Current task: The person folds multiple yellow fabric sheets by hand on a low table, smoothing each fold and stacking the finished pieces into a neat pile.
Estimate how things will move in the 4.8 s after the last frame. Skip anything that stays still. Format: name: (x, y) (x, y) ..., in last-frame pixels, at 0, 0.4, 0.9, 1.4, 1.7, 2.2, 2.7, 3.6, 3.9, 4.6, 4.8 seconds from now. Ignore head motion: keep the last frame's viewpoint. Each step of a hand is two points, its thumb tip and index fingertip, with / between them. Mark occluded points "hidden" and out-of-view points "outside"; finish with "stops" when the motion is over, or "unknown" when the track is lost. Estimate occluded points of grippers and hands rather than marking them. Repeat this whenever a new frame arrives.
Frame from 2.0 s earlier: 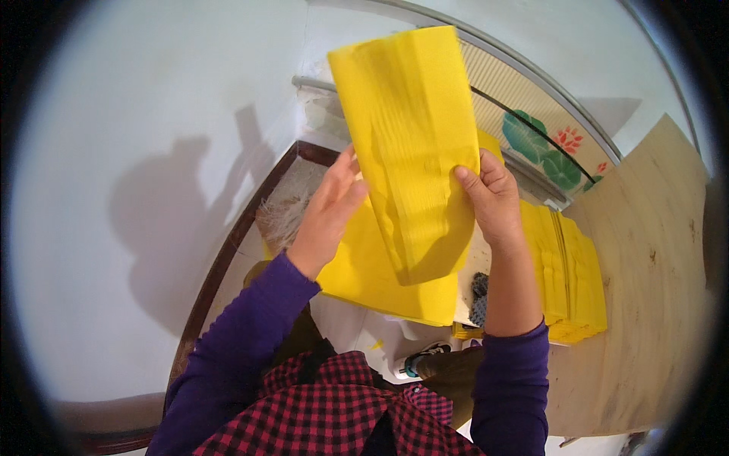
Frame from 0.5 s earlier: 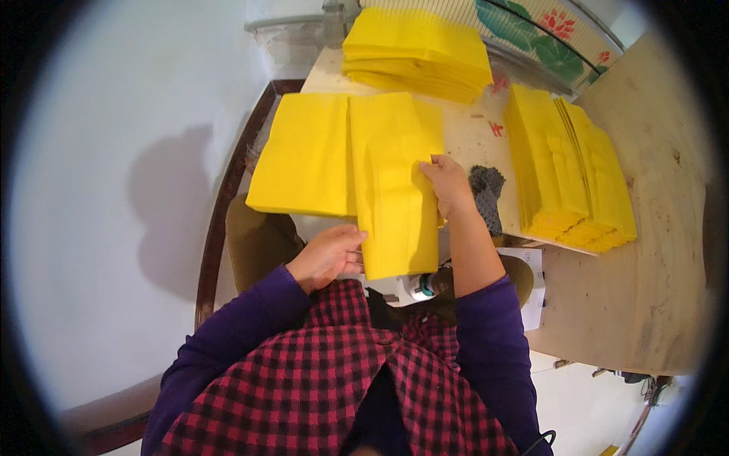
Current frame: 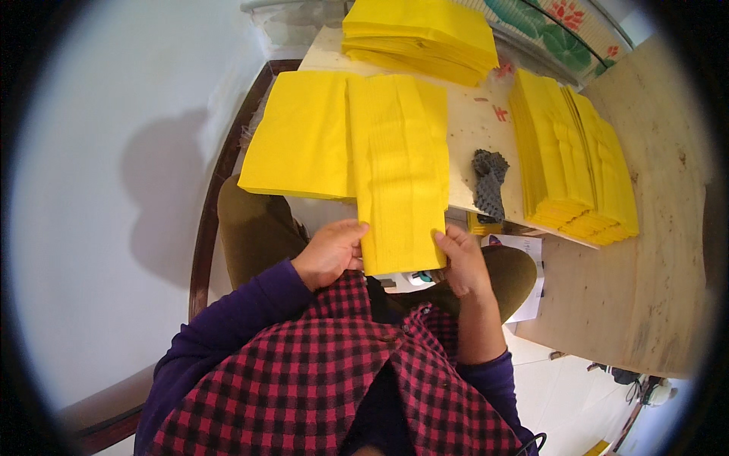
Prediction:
folded yellow sheet bundle: (399, 173) (403, 173) (435, 194) (466, 217) (511, 187) (596, 169) (650, 172) (614, 186) (614, 185) (620, 177) (620, 177)
left hand: (368, 224)/(381, 229) (374, 231)/(385, 235) (399, 204)/(420, 207) (406, 173)/(435, 175) (464, 129)/(484, 134) (587, 109)/(586, 116) (648, 101)/(646, 104) (607, 127)/(604, 125) (604, 129)/(601, 126) (618, 110)/(609, 94) (613, 88)/(606, 72)
right hand: (433, 234)/(426, 225) (431, 250)/(421, 243) (490, 262)/(485, 252) (531, 307)/(531, 299) (555, 296)/(555, 289) (605, 279)/(603, 273) (659, 233)/(657, 226) (633, 222)/(635, 224) (629, 226)/(632, 227) (630, 248)/(633, 248) (597, 276)/(596, 273)

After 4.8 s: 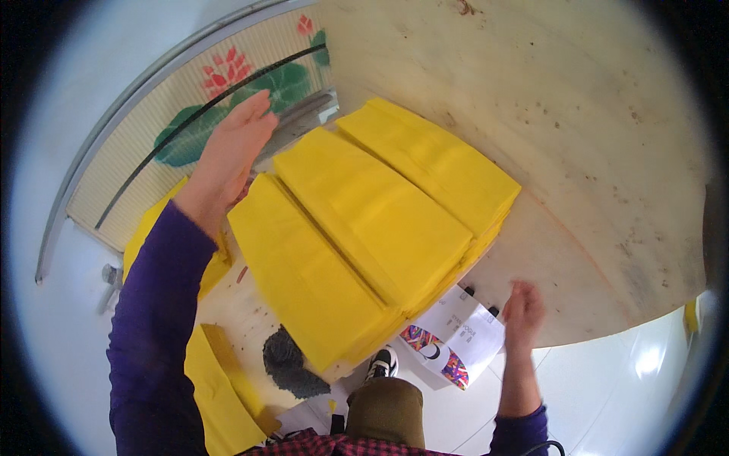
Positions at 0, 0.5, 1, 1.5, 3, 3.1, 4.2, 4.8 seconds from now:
dark gray foam sponge: (290, 365) (290, 365) (293, 343) (297, 347) (277, 359) stops
left hand: (270, 114)/(264, 95) (140, 352)/(134, 325) (174, 443)/(168, 429) outside (175, 447)/(174, 444) (176, 445)/(175, 442) (173, 423)/(171, 418) (167, 413)/(167, 408)
right hand: (513, 289)/(510, 284) (365, 400)/(372, 400) (304, 349)/(305, 336) (302, 329)/(313, 314) (243, 408)/(245, 400) (241, 409)/(242, 402) (235, 379)/(232, 367) (227, 372)/(226, 362)

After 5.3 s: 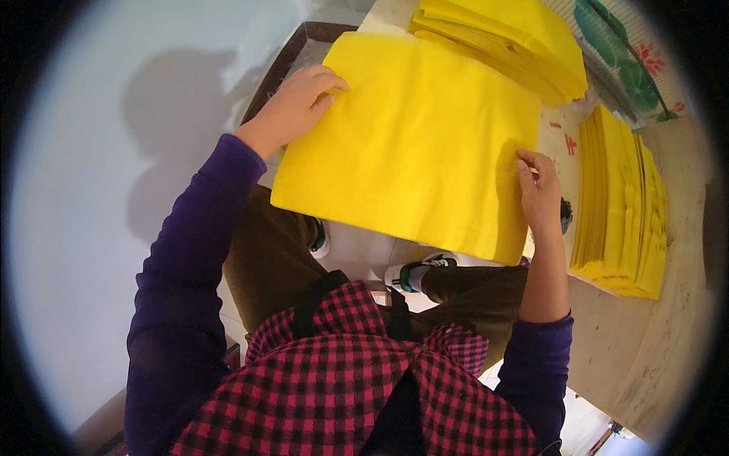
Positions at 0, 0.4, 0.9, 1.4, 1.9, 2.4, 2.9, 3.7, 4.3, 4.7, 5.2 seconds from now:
left hand: (327, 99)/(339, 91) (327, 109)/(338, 102) (327, 113)/(339, 107) (315, 113)/(327, 110) (304, 123)/(321, 119) (304, 138)/(321, 132) (303, 168)/(312, 147) (289, 167)/(298, 149) (287, 162)/(291, 155) stops
right hand: (523, 165)/(522, 157) (519, 169)/(520, 158) (520, 165)/(522, 157) (523, 169)/(525, 159) (521, 187)/(523, 174) (513, 202)/(515, 186) (507, 222)/(514, 200) (502, 215)/(504, 208) unknown

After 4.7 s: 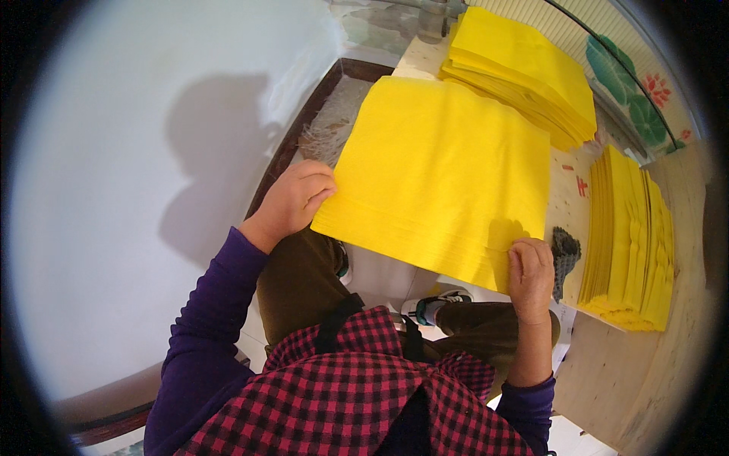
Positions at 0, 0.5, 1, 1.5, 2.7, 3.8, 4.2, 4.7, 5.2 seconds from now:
stack of flat yellow sheets: (442, 180) (444, 180) (447, 180) (452, 182) (485, 188) (482, 186) (478, 185) (473, 183) (468, 185)
left hand: (328, 193)/(330, 187) (327, 195)/(328, 187) (325, 194)/(326, 189) (323, 197)/(325, 190) (486, 252)/(505, 226) (480, 244)/(496, 218) (481, 246)/(497, 220) (484, 261)/(498, 221) (484, 265)/(499, 225)
right hand: (514, 254)/(518, 248) (512, 257)/(515, 252) (508, 261)/(513, 256) (509, 261)/(512, 252) (509, 287)/(528, 258) (507, 284)/(524, 258) (496, 284)/(520, 261) (499, 284)/(516, 259) (502, 285)/(517, 258)

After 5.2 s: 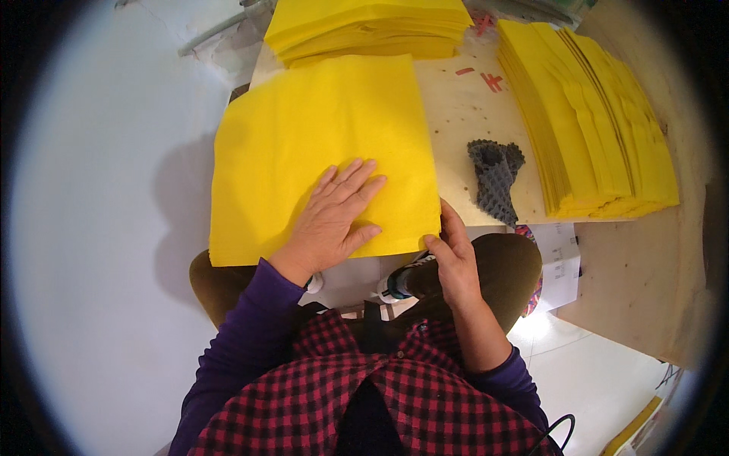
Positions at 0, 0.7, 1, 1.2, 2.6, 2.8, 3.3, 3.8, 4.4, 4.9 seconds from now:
stack of flat yellow sheets: (326, 157) (318, 162) stops
dark gray foam sponge: (496, 177) (496, 177) (496, 177) (493, 167) (483, 166) stops
left hand: (379, 228)/(380, 178) (388, 249)/(385, 177) (381, 225)/(386, 178) (371, 215)/(378, 180) (379, 223)/(385, 180) (386, 245)/(381, 177) (374, 238)/(373, 184) (371, 233)/(386, 181) (371, 228)/(373, 184) (370, 217)/(363, 199)
right hand: (425, 238)/(436, 199) (436, 219)/(423, 194) (422, 190)/(411, 174) (474, 182)/(476, 162) (425, 208)/(432, 201) (419, 195)/(428, 188) (408, 181)/(418, 176) (457, 183)/(453, 174) (414, 200)/(407, 175) (434, 229)/(433, 210)

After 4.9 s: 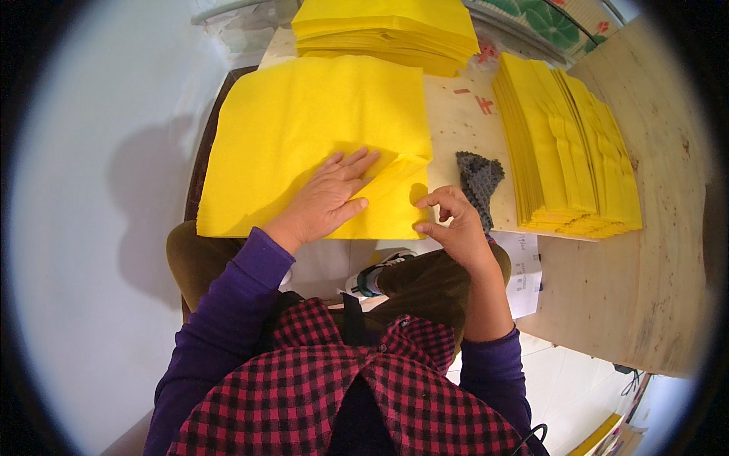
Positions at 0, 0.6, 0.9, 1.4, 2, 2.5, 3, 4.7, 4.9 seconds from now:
left hand: (365, 205)/(358, 190) (372, 222)/(383, 178) (369, 221)/(369, 185) (366, 205)/(358, 193) (365, 204)/(356, 193) (366, 206)/(362, 191) (365, 206)/(365, 189) (367, 205)/(379, 175) (367, 204)/(382, 175)
right hand: (420, 225)/(422, 206) (420, 199)/(425, 193) (414, 181)/(419, 175) (476, 189)/(483, 184) (427, 223)/(431, 210) (422, 210)/(428, 205) (417, 196)/(421, 191) (453, 197)/(449, 187) (448, 214)/(444, 217)

